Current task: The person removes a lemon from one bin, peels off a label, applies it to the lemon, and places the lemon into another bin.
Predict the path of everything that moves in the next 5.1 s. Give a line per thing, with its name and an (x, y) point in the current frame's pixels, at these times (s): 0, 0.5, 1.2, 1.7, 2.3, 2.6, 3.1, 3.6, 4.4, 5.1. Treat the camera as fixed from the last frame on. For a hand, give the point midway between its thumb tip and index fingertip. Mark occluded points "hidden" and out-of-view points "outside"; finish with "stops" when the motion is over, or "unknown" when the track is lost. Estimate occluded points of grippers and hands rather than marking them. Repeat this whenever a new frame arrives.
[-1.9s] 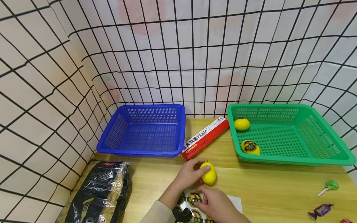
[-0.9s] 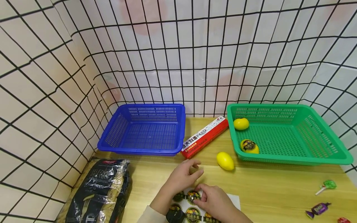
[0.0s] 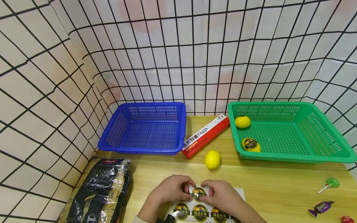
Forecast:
round black and gold sticker: (199, 194) (199, 194) (198, 194) (201, 194) (202, 187) (204, 181) (217, 163) (219, 159) stops
left hand: (196, 193) (197, 192) (197, 192) (197, 193) (198, 185) (201, 177) (215, 157) (219, 152) stops
right hand: (201, 193) (202, 192) (202, 192) (205, 188) (208, 184) (211, 177) (224, 163) (227, 160) (228, 158) (229, 158)

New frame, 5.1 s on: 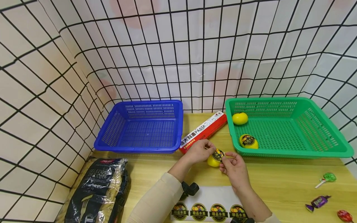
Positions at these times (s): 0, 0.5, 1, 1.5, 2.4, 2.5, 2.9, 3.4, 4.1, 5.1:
yellow lemon: (215, 159) (215, 159) (215, 160) (210, 161) (206, 159) (206, 159) (213, 159) stops
round black and gold sticker: (218, 155) (218, 155) (218, 157) (214, 161) (210, 160) (210, 160) (219, 161) (220, 162) (218, 163) (217, 167)
left hand: (217, 149) (218, 149) (217, 153) (213, 156) (209, 155) (209, 155) (213, 157) (214, 157) (215, 156) (217, 155)
right hand: (226, 155) (226, 155) (226, 156) (222, 156) (216, 157) (216, 156) (214, 153) (218, 154) (227, 151) (216, 155)

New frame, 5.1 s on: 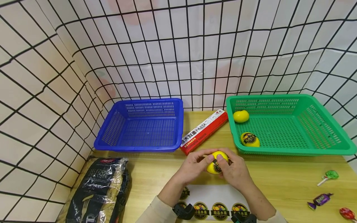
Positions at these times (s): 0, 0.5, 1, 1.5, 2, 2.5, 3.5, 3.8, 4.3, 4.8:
yellow lemon: (218, 162) (216, 163) (218, 162) (217, 162) (216, 160) (215, 160) (215, 161) (217, 159) (235, 133) (246, 125)
round black and gold sticker: (219, 165) (219, 165) (219, 166) (218, 166) (215, 162) (215, 162) (217, 162) (221, 156) (240, 133) (250, 126)
left hand: (218, 154) (217, 155) (216, 156) (218, 157) (215, 155) (213, 153) (216, 152) (217, 150) (239, 130) (249, 124)
right hand: (218, 153) (219, 152) (212, 161) (212, 163) (212, 160) (217, 155) (229, 149) (247, 154) (285, 148) (292, 147)

